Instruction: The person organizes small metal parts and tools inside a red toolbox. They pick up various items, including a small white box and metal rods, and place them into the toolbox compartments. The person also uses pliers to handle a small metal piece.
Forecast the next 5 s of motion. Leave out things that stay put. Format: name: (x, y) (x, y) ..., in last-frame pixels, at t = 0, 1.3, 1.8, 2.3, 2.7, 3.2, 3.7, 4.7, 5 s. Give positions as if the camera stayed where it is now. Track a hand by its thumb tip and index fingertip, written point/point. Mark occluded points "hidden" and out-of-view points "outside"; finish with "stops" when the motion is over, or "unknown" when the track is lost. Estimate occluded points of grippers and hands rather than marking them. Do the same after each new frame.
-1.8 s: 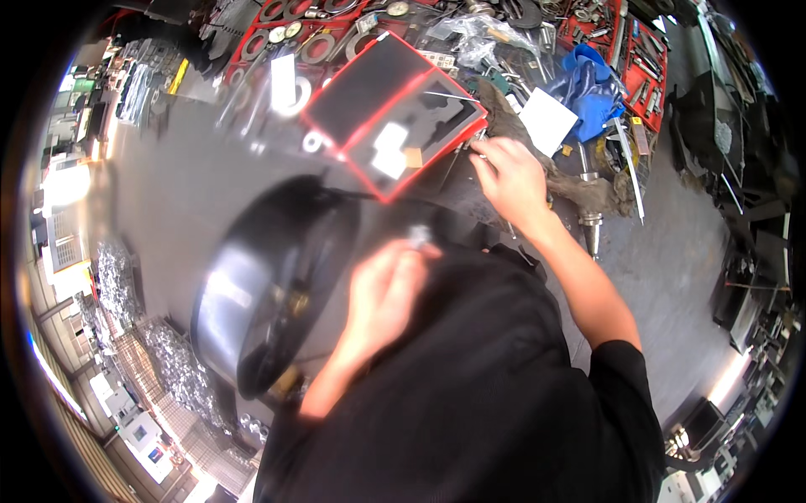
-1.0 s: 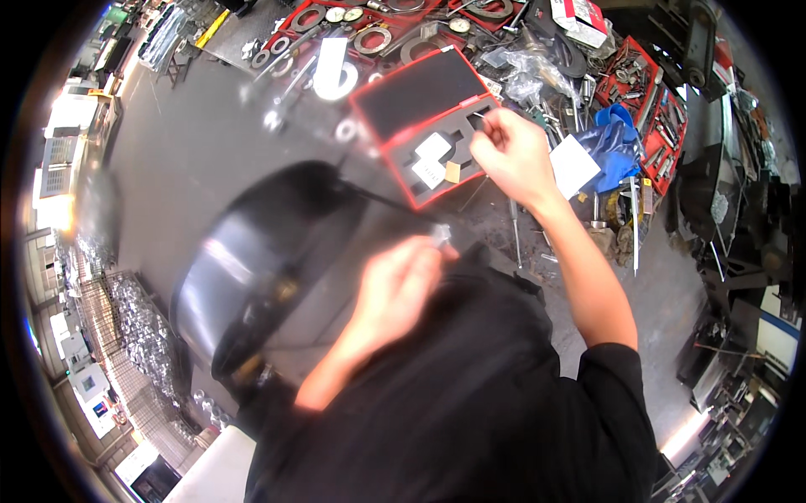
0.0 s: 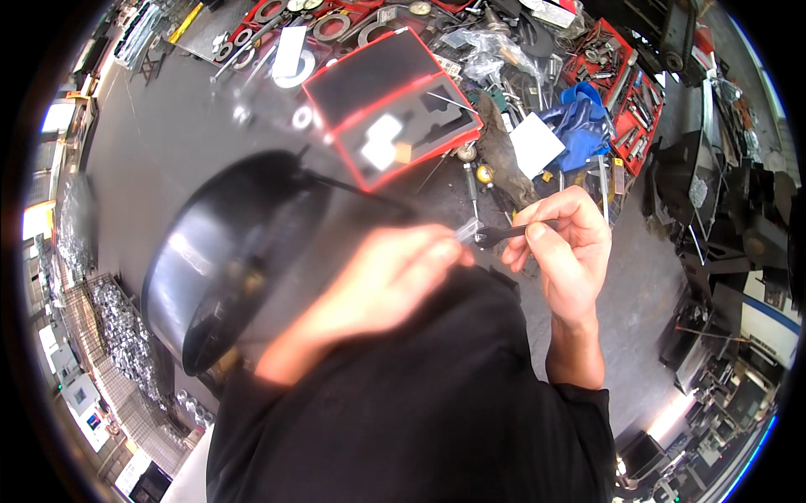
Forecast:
bore gauge with white dial: (463, 231) (464, 238) (467, 246) (470, 244) (456, 233) (393, 268) (471, 233) (536, 224) (545, 217)
small black wrench: (501, 234) (496, 245) (494, 253) (495, 256) (509, 257) (533, 162) (554, 180) hidden hidden
silver hex key: (451, 102) (451, 102) (451, 102) (451, 102) (451, 102) (451, 102) (451, 102) (463, 110) (471, 97)
left hand: (453, 244)/(461, 261) (454, 250)/(457, 269) (461, 258)/(457, 275) (462, 259)/(457, 273) (441, 244)/(443, 262) (480, 289)/(484, 274) (530, 311)/(537, 298) (444, 108)/(443, 107) (449, 110)/(446, 110)
right hand: (531, 223)/(536, 218) (518, 243)/(517, 239) (507, 255)/(505, 249) (505, 253)/(498, 249) (516, 256)/(507, 254) (535, 167)/(541, 153) (478, 248)/(468, 254) (533, 245)/(521, 240) (541, 235)/(529, 229)

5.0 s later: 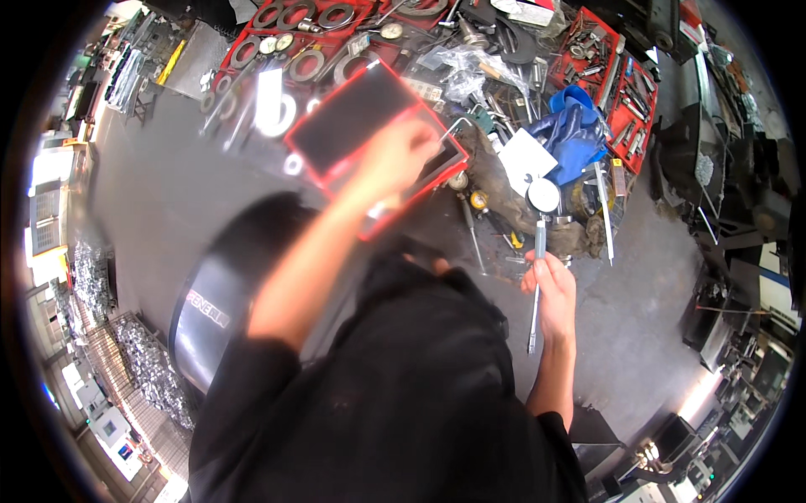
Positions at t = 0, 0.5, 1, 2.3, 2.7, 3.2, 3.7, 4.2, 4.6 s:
bore gauge with white dial: (540, 243) (541, 220) (542, 222) (518, 177) (495, 182) stops
silver hex key: (452, 128) (463, 195) (443, 193) hidden hidden hidden hidden hidden hidden
small white box lid: (370, 175) (370, 175) (370, 175) (370, 175) (370, 175) (369, 178) (356, 199) hidden hidden
left hand: (431, 146)/(429, 146) (460, 207)/(460, 210) (428, 209)/(421, 207) (379, 216)/(356, 187) (371, 214)/(354, 185) (371, 223)/(349, 190) (371, 221)/(342, 182) (362, 217)/(343, 195) (358, 210)/(346, 193)
right hand: (538, 260)/(527, 254) (541, 235)/(527, 233) (541, 236)/(529, 232) (516, 190)/(523, 195) (431, 187)/(434, 179) (382, 180)/(393, 162) (388, 210)/(375, 202) (375, 205)/(375, 184) (369, 206)/(371, 186)

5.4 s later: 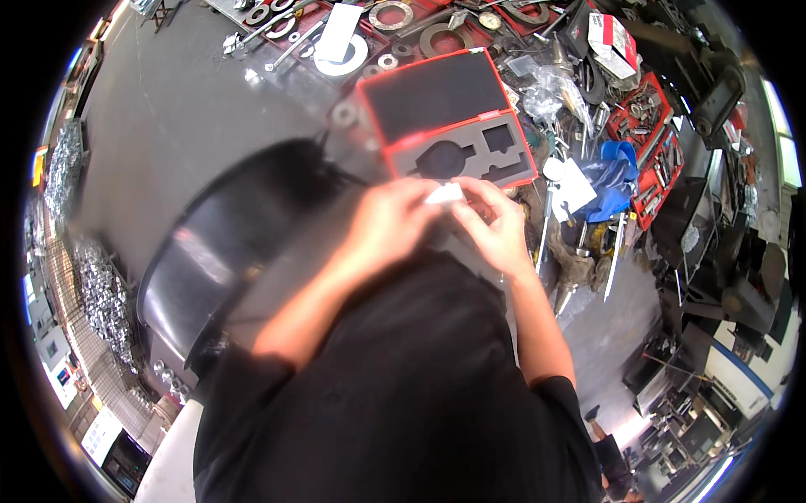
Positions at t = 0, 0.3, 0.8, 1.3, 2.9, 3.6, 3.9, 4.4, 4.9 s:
small white box: (445, 194) (456, 199) (457, 205) (451, 205) (527, 192) (550, 197) (536, 217) (514, 203) (490, 209)
red foam-lined case with white label: (446, 127) (446, 127) (446, 127) (446, 127) (446, 154) (412, 36) (359, 16) (365, 37) (365, 37)
left hand: (436, 207)/(436, 190) (446, 213)/(447, 195) (449, 214)/(451, 199) (445, 220)/(445, 198) (406, 189)/(392, 190) (350, 76)/(354, 82) (323, 40)/(332, 46) (443, 172)/(426, 105) (449, 199)/(456, 133)
right hand: (455, 205)/(455, 181) (467, 204)/(463, 188) (467, 208)/(468, 191) (457, 215)/(459, 197) (542, 185)/(530, 175) (566, 197)/(556, 187) (551, 218)/(541, 207) (528, 204)/(522, 196) (503, 205)/(494, 199)

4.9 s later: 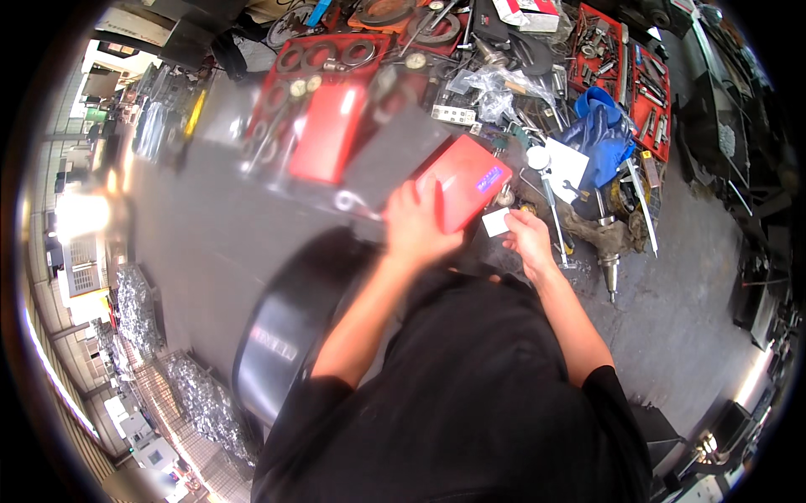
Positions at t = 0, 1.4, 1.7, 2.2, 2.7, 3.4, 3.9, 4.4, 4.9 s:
small white box: (497, 223) (465, 202) (472, 204) (472, 204) hidden hidden (468, 192) (486, 182) (486, 182)
red case with blue label: (458, 185) (445, 196) (462, 202) stops
black-lidded case with red tray: (393, 156) (393, 156) (385, 157) (385, 151) (436, 180) (442, 174) (393, 173) (431, 175) (435, 172)
left hand: (454, 232)/(429, 175) (409, 201)/(389, 185) (393, 211)/(357, 204) (381, 214)/(363, 208) (440, 253)/(402, 237) (464, 210)/(414, 154) (424, 208)/(362, 176) (453, 211)/(398, 178) (462, 213)/(405, 173)
right hand: (507, 214)/(500, 212) (470, 192)/(474, 179) (463, 140)/(468, 131) (448, 118)/(456, 113) (492, 147)/(496, 132) (441, 226)/(445, 233) (466, 215)/(474, 189) (463, 229)/(468, 225) (455, 236)/(453, 238)

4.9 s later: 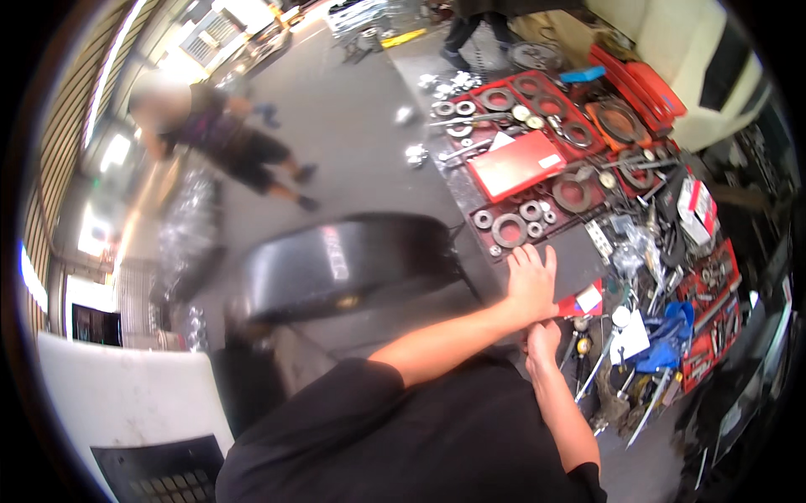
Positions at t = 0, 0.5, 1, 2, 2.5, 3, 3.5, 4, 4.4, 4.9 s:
black-lidded case with red tray: (564, 264) (564, 263) (562, 261) (538, 254) (529, 249) (536, 253) stops
slim bore gauge with dark grip: (573, 349) (573, 349) (573, 349) (573, 349) (573, 349) (573, 349) (573, 349) (577, 348) (588, 388) (603, 405)
left hand: (550, 305)/(543, 245) (548, 302)/(549, 241) (554, 300)/(538, 239) (519, 208)/(496, 186) (523, 201)/(507, 171) (531, 262)/(544, 246) (522, 348)/(532, 334) (524, 350)/(535, 339) (545, 370)/(562, 362) (563, 377)/(585, 375)
right hand: (528, 316)/(525, 315) (527, 309)/(530, 309) (570, 300)/(565, 305) (552, 307)/(552, 312) (562, 331)/(560, 337) (572, 390)/(568, 393) (568, 371)/(573, 375) (556, 369)/(558, 372) (569, 374)/(563, 381) (572, 385)/(566, 395)

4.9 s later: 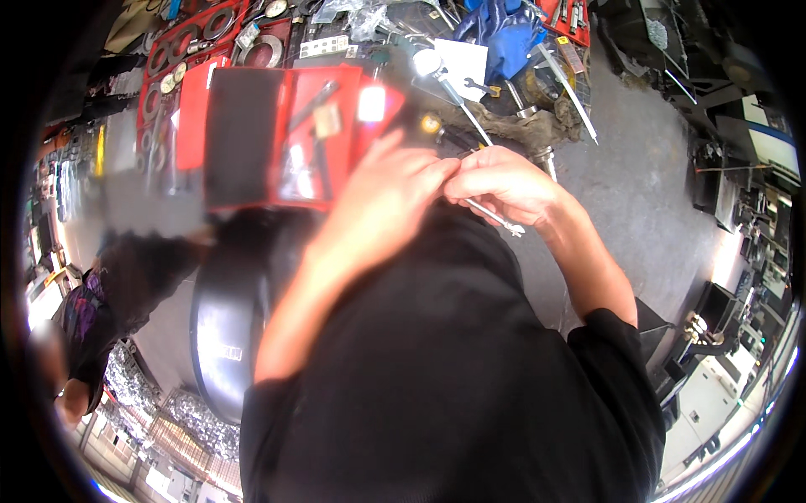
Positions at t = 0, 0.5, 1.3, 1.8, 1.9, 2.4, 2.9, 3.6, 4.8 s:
slim bore gauge with dark grip: (476, 206) (435, 195) (302, 244) (276, 241) (274, 240) (269, 234) (267, 235) (262, 236) (256, 241)
black open-end wrench: hidden hidden hidden hidden hidden (320, 187) (285, 194) (319, 170) (331, 185)
left hand: (432, 190)/(450, 160) (405, 213)/(413, 199) (307, 269)/(311, 258) (292, 267)/(296, 259) (290, 265)/(295, 258) (285, 257)/(289, 249) (284, 256)/(294, 250) (279, 261)/(289, 256) (276, 262)/(285, 258)
right hand: (449, 186)/(457, 199) (426, 181)/(438, 209) (363, 172)/(360, 160) (322, 179)/(312, 171) (322, 176)/(313, 168) (323, 174)/(317, 168) (285, 213)/(286, 204) (319, 187)/(321, 177) (320, 146)/(315, 145)

